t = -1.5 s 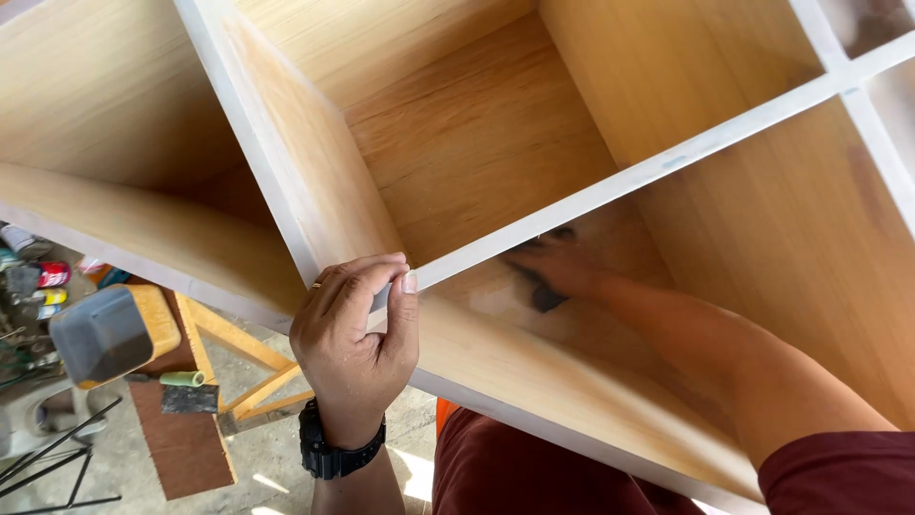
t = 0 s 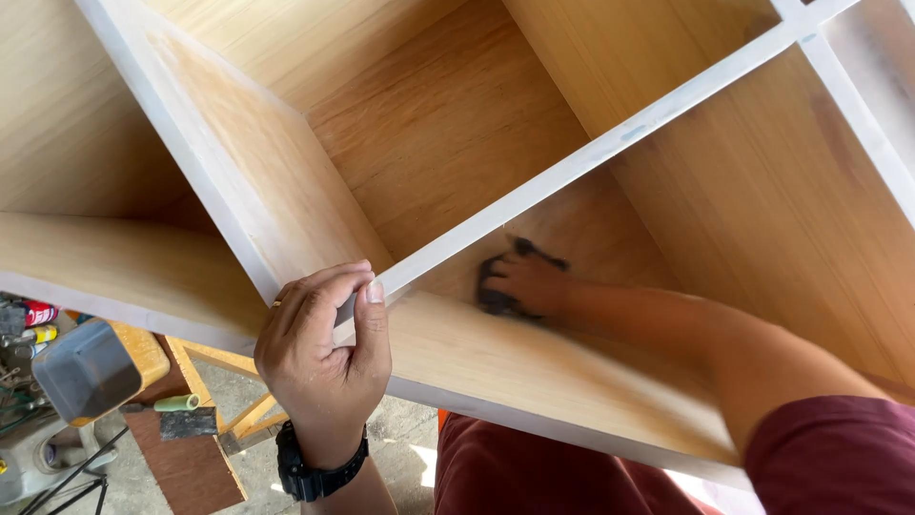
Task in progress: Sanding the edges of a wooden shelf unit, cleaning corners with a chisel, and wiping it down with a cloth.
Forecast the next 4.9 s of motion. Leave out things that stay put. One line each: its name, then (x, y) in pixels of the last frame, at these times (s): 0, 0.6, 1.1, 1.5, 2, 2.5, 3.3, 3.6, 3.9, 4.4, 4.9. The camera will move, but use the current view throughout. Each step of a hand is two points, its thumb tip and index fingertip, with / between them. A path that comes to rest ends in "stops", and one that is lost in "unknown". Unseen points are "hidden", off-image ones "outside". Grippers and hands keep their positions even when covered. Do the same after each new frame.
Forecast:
dark grey cloth: (512, 280) (663, 318) (666, 332) (571, 318) (509, 304) (679, 303) (543, 307) (487, 290) (678, 309) (616, 318) outside
left hand: (363, 280)/(366, 279) (367, 272)/(372, 267) (359, 267)/(361, 265) (363, 265)/(372, 260) (362, 269)/(365, 265) (368, 274)/(375, 269) (361, 269)/(367, 265) (353, 270)/(361, 265) (355, 274)/(359, 272) (353, 298)/(353, 298) outside/(206, 485)
right hand: (510, 303)/(490, 291) (655, 311)/(652, 299) (663, 345)/(660, 330) (558, 318)/(544, 302) (522, 305)/(491, 298) (648, 299)/(647, 308) (513, 301)/(511, 306) (468, 291)/(434, 285) (651, 330)/(641, 326) (606, 311)/(555, 284) outside

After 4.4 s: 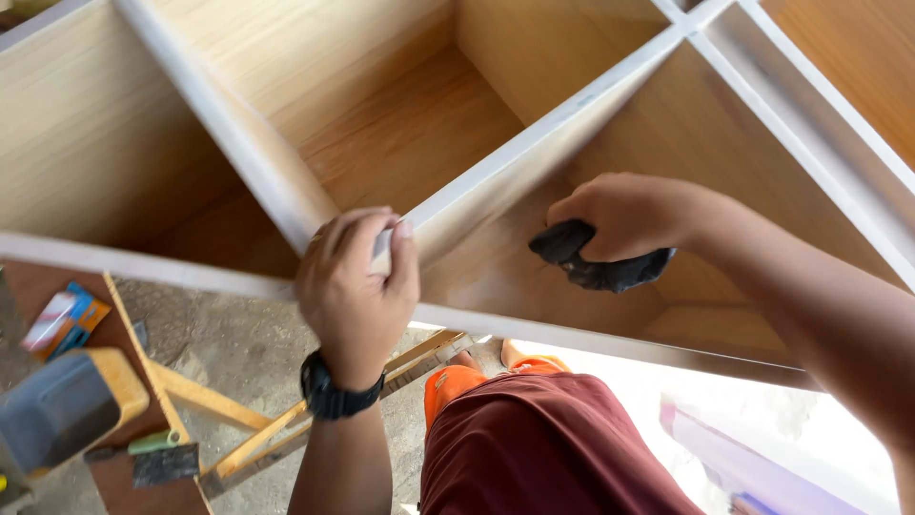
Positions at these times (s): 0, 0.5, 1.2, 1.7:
dark grey cloth: (603, 257) (305, 417) outside outside
left hand: (397, 222)/(396, 224) (348, 422)/(282, 375) outside outside
right hand: (594, 250)/(548, 242) (292, 399)/(229, 388) outside (176, 442)/(161, 436)

